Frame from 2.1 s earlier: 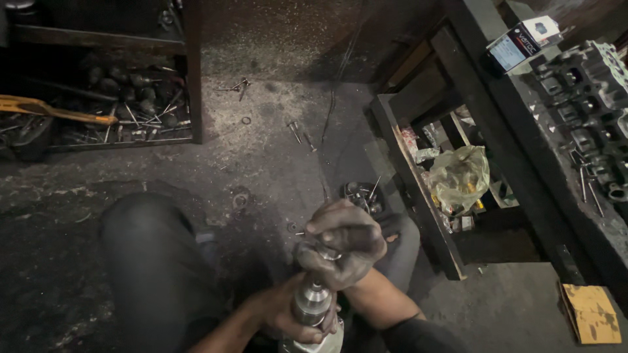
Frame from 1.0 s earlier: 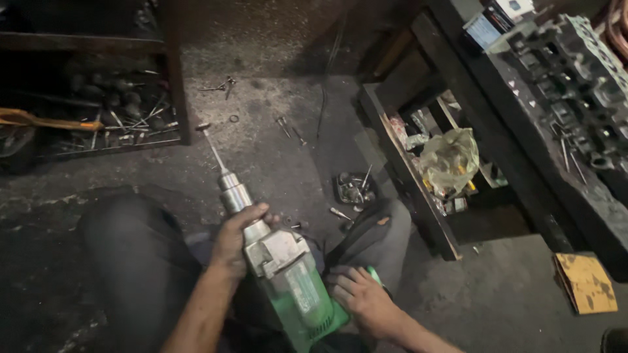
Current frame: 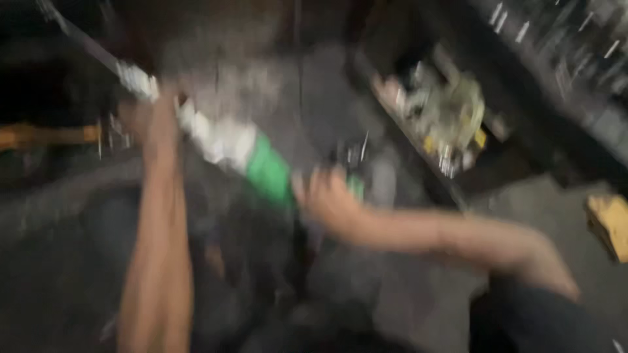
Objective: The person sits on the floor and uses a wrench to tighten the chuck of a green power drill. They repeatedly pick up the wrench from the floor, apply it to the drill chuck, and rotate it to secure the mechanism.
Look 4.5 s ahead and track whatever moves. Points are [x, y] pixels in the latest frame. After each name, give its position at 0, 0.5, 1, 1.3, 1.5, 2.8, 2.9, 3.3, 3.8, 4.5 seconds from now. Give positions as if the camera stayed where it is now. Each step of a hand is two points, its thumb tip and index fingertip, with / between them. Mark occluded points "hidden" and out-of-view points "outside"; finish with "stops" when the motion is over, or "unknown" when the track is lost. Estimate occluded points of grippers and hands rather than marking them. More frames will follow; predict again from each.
green power drill: [235, 152] [277, 268] [278, 242] [270, 236] [268, 231] [258, 206] [264, 211] [272, 241] [271, 254] [272, 229]
metal engine valve: [84, 40] [234, 138] [237, 107] [234, 134] [192, 88] stops
metal engine valve: [294, 108] [294, 108] [294, 108] [294, 108] [294, 108] [280, 128] [279, 129] [268, 117] [258, 126] [209, 107]
left hand: [180, 168]/[174, 161] [223, 185]/[256, 188] [261, 190]/[283, 201] [277, 222]/[280, 217] [272, 220]/[274, 216] [269, 198]/[273, 196] [272, 203]/[276, 199] [241, 177]/[283, 172] [248, 191]/[291, 188] [225, 156]/[252, 161]
right hand: [318, 204]/[300, 175] [297, 219]/[293, 219] [255, 131]/[253, 140] [235, 156]/[234, 159] [257, 142]/[260, 139] [291, 140]/[297, 140] [276, 129]/[286, 125] [284, 99]/[285, 76] [273, 110]/[268, 87] [329, 276]/[313, 236]

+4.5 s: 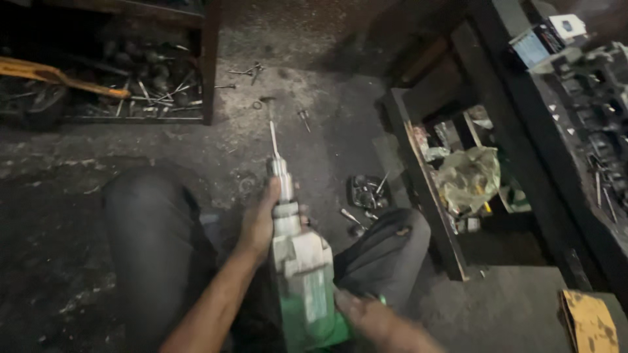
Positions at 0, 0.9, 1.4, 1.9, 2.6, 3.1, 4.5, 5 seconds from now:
green power drill: [302, 265] [295, 269] [286, 265] [288, 290] [293, 285] stops
metal engine valve: [272, 128] [255, 144] [247, 159] [286, 165] [294, 163] [302, 166] [311, 165] [311, 169]
small grey grinding stone with metal shank: hidden [304, 222] [304, 222] [302, 203] [301, 184] [303, 151] [318, 157] [320, 158]
left hand: [274, 181]/[295, 189] [288, 202]/[281, 199] [262, 214]/[271, 212] [277, 251]/[288, 244] [289, 247]/[299, 242] [292, 248]/[303, 243] stops
right hand: [349, 323]/[337, 275] [339, 322]/[330, 292] [319, 326]/[329, 288] [310, 219]/[304, 205] [296, 180]/[297, 177] [322, 144]/[298, 146] [339, 148]/[318, 152] [311, 156]/[311, 138]

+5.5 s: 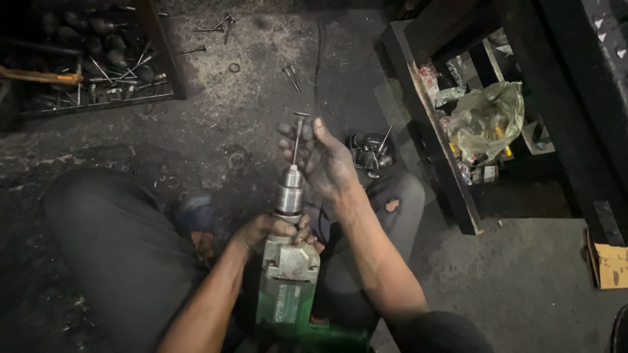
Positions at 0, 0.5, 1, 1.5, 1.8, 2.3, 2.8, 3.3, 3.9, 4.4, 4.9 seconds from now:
metal engine valve: [297, 139] [298, 141] [304, 138] [304, 139] [307, 140] [309, 142] stops
small grey grinding stone with metal shank: [307, 131] [311, 126] [320, 123] [333, 120] [323, 129] [322, 131] [318, 141] [318, 138] [318, 139] [322, 133] [325, 127]
left hand: [290, 230]/[303, 227] [289, 231]/[304, 227] [289, 234]/[304, 230] [292, 233]/[306, 225] [293, 238]/[308, 228] [293, 240]/[309, 232] [292, 242]/[309, 232] stops
right hand: [321, 122]/[298, 122] [321, 133]/[304, 109] [298, 127]/[309, 107] [330, 113]/[315, 103] [317, 139]/[301, 131] [330, 137]/[312, 149] [332, 148]/[311, 160] [335, 143]/[314, 158] [334, 143]/[309, 157] [338, 134]/[329, 152] [318, 132]/[314, 124]

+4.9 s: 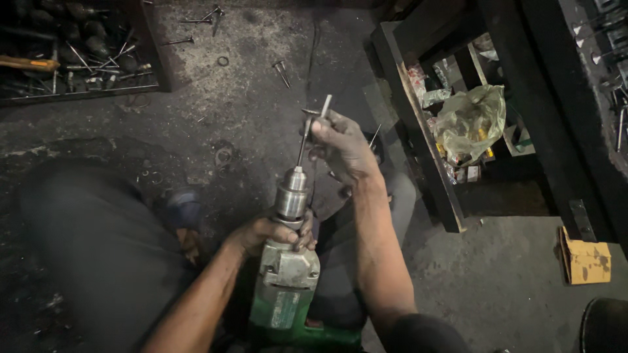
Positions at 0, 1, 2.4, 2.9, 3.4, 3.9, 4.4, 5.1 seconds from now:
metal engine valve: [305, 138] [304, 143] [306, 143] [312, 143] [313, 144] [317, 145] stops
small grey grinding stone with metal shank: [321, 120] [307, 123] [300, 128] [308, 127] [307, 129] [312, 130] stops
right hand: [314, 125]/[309, 117] [285, 129]/[295, 125] [278, 134]/[286, 127] [283, 134]/[296, 121] [284, 135]/[298, 120] [287, 133]/[301, 121] [286, 136]/[301, 122] [288, 140]/[303, 124]

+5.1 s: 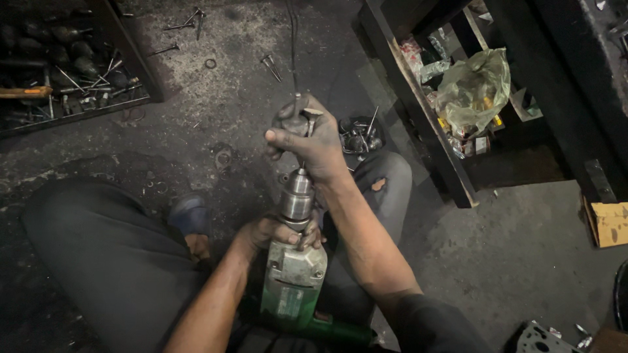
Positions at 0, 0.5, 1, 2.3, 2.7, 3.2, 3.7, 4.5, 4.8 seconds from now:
metal engine valve: [308, 137] [304, 140] [310, 137] [312, 137] [303, 136] [293, 134] [293, 126] [288, 129] [288, 129]
small grey grinding stone with metal shank: [296, 124] [289, 134] [295, 128] [298, 129] [293, 120] [309, 117] [306, 103] [302, 107] [301, 106]
left hand: [291, 241]/[310, 231] [292, 242]/[309, 232] [293, 241]/[311, 231] [296, 239]/[314, 231] [294, 229]/[310, 223] [288, 226]/[303, 221] [287, 224]/[300, 218] [285, 226]/[298, 216] [284, 230]/[299, 219]
right hand: [271, 134]/[286, 116] [265, 150]/[279, 127] [271, 144]/[284, 123] [277, 145]/[288, 123] [287, 118]/[277, 116] [292, 118]/[296, 102] [305, 94]/[292, 91] [299, 98]/[286, 92] [293, 104]/[271, 79]

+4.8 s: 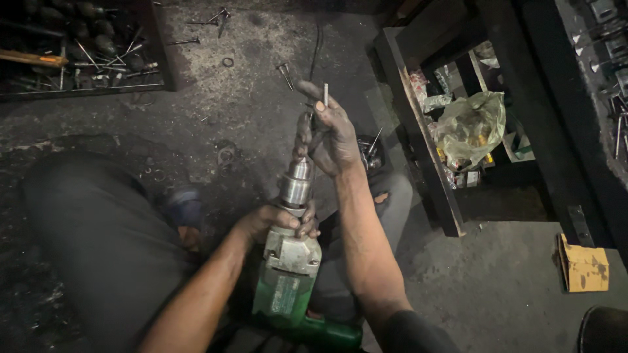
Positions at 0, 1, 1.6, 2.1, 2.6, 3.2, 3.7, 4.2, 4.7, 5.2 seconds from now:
right hand: [319, 106]/[299, 82] [343, 112]/[315, 87] [330, 103]/[318, 100] [330, 110]/[325, 101] [330, 103]/[322, 95] [326, 102]/[309, 100] [330, 115]/[323, 93] [321, 113]/[309, 89] [319, 112]/[299, 85] [321, 113]/[298, 81]

